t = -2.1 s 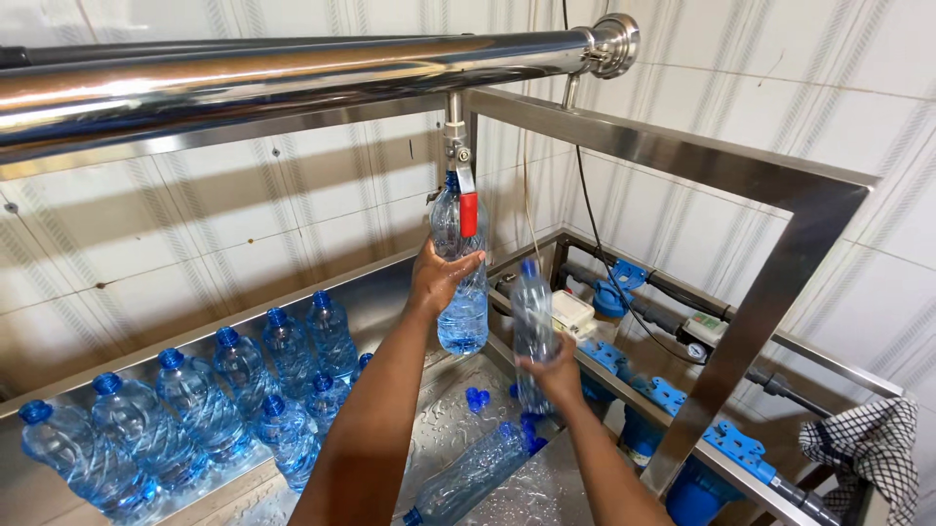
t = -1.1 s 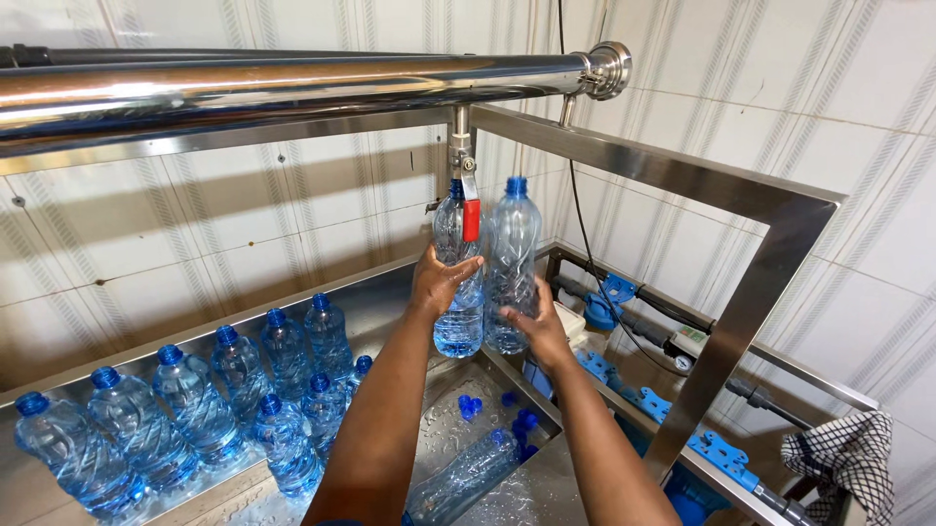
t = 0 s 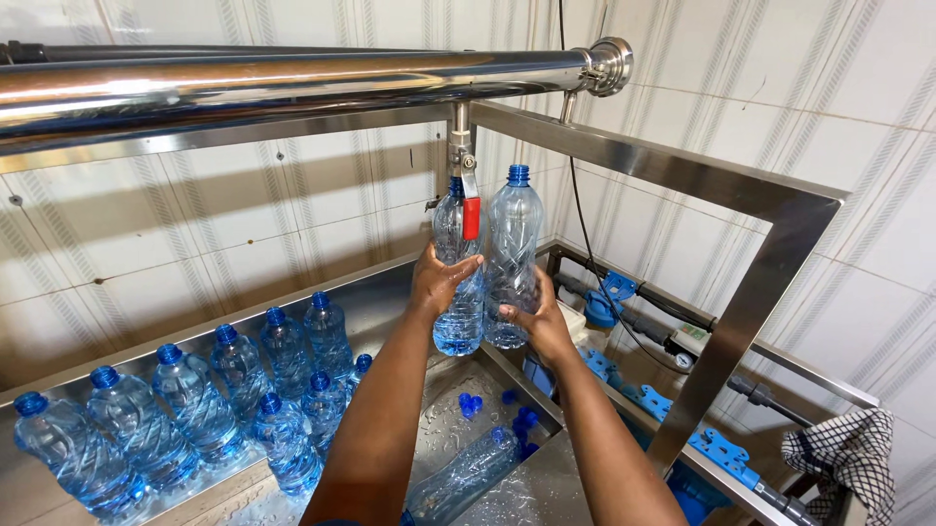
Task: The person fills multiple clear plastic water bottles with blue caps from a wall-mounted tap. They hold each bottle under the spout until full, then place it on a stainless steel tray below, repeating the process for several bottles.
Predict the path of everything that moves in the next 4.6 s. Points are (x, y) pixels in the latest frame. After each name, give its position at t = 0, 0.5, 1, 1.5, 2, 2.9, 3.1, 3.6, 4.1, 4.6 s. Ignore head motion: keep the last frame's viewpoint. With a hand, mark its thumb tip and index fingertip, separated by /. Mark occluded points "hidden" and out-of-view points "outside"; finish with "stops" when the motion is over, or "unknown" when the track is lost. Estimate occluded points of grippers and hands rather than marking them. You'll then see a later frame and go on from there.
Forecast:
right hand: (500, 308)/(531, 267) (483, 312)/(520, 276) (486, 314)/(531, 268) (488, 310)/(529, 278) (487, 303)/(522, 278) (484, 318)/(523, 284) (488, 318)/(525, 286) (484, 315)/(524, 284) (485, 315)/(524, 285) (496, 313)/(536, 278)

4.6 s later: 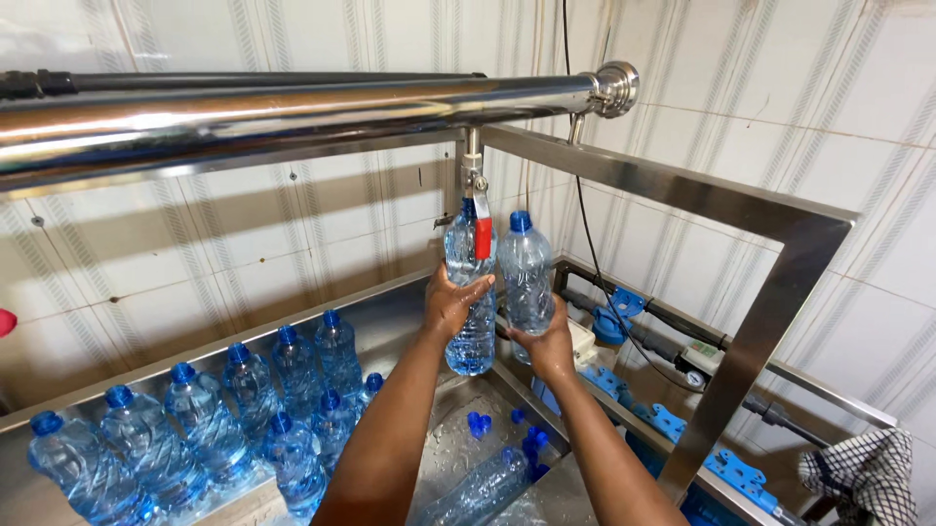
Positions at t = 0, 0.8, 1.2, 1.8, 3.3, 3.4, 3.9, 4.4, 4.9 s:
clear plastic bottle with blue neck: (469, 292) (378, 456) (243, 523) (243, 487) stops
clear plastic bottle with blue neck: (526, 286) (473, 288) stops
clear plastic bottle with blue neck: (478, 491) (478, 491) (478, 491) (478, 491) (525, 387) (532, 341) (509, 305) (514, 301) (532, 317)
left hand: (500, 273)/(470, 265) (402, 463)/(365, 426) (275, 509)/(229, 485) (270, 467)/(173, 486) (491, 288)/(457, 269) (492, 286)/(460, 269) (487, 284)/(460, 270) stops
right hand: (505, 330)/(544, 294) (457, 329)/(487, 290) (444, 337)/(487, 301) (449, 344)/(491, 304) (505, 403)/(536, 374) (522, 359)/(542, 346) (520, 321)/(500, 309) (523, 305)/(505, 305) (526, 310)/(529, 326)

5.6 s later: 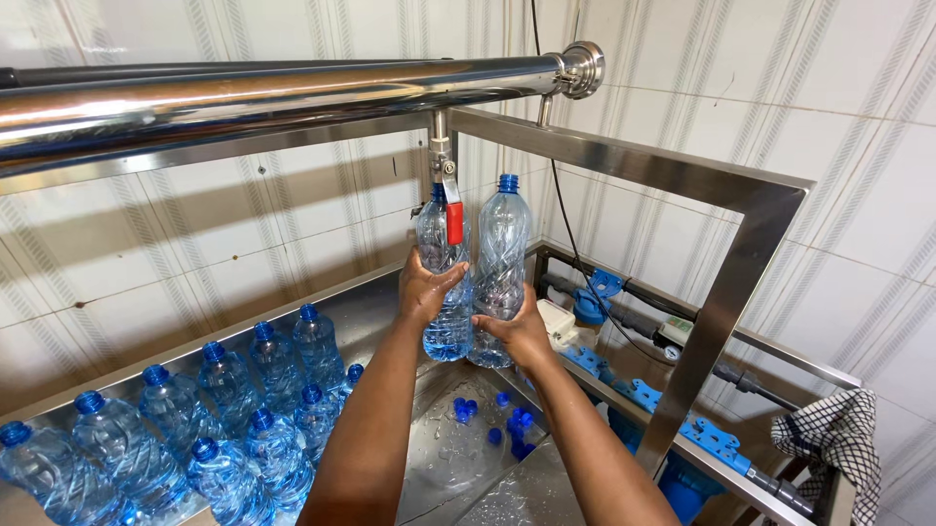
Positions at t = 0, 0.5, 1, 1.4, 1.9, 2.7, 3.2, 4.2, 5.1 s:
right hand: (469, 319)/(507, 285) (469, 320)/(509, 285) (470, 321)/(510, 285) (468, 321)/(507, 283) (466, 323)/(505, 284) (466, 323)/(505, 285) (467, 323)/(507, 284) (473, 324)/(512, 286) (494, 324)/(528, 277)

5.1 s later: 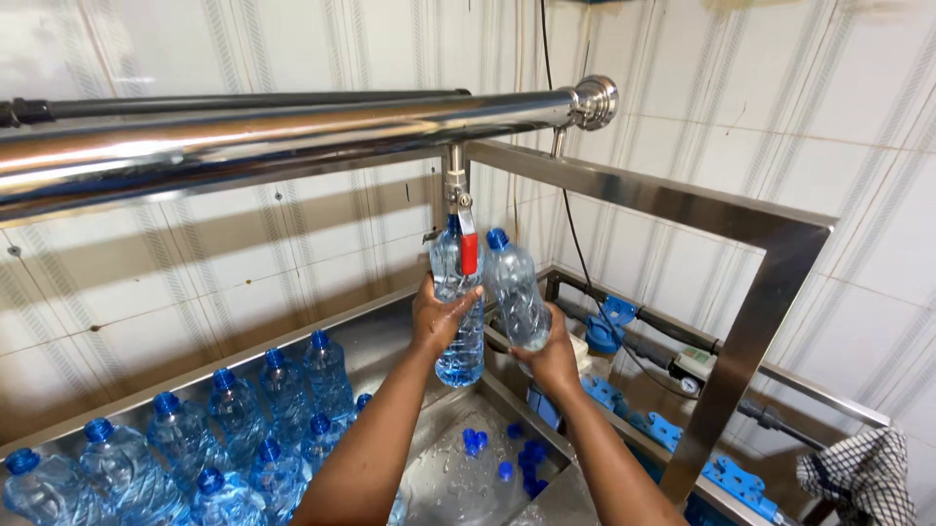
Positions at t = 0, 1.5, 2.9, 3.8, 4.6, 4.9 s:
clear plastic bottle with blue neck: (458, 302) outside outside stops
clear plastic bottle with blue neck: (518, 294) (473, 297) (464, 299) (465, 300) stops
left hand: (478, 288)/(449, 280) outside/(172, 524) (434, 217)/(440, 204) (455, 237)/(445, 236) (496, 300)/(449, 281) (493, 300)/(454, 281)
right hand: (508, 351)/(541, 304) (443, 346)/(489, 316) (444, 346)/(479, 310) (444, 353)/(470, 318) (482, 372)/(487, 333) (537, 497)/(537, 462)

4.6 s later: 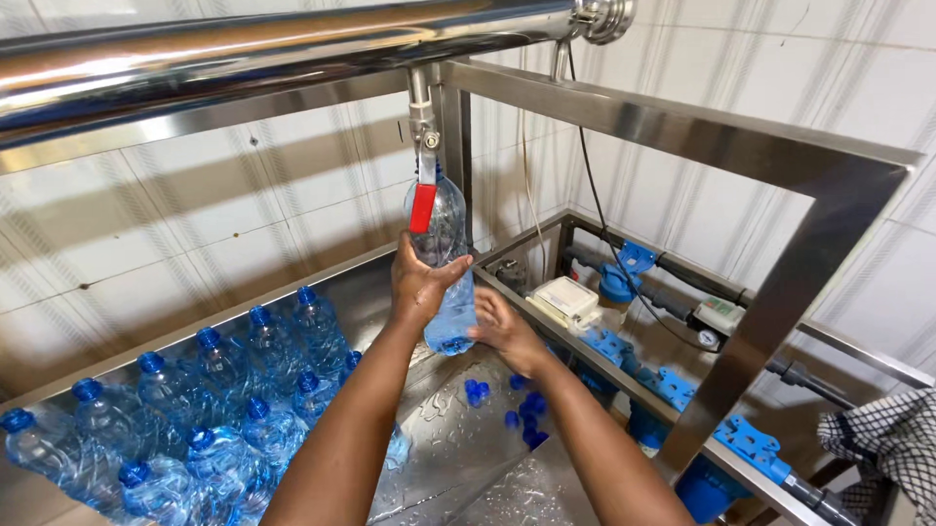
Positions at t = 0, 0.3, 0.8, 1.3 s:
bunch of blue bottle caps: (532, 418) (525, 418) (472, 448) (476, 449)
right hand: (464, 333)/(473, 290) (532, 447)/(535, 413) (489, 431)/(490, 412) (490, 418)/(495, 413)

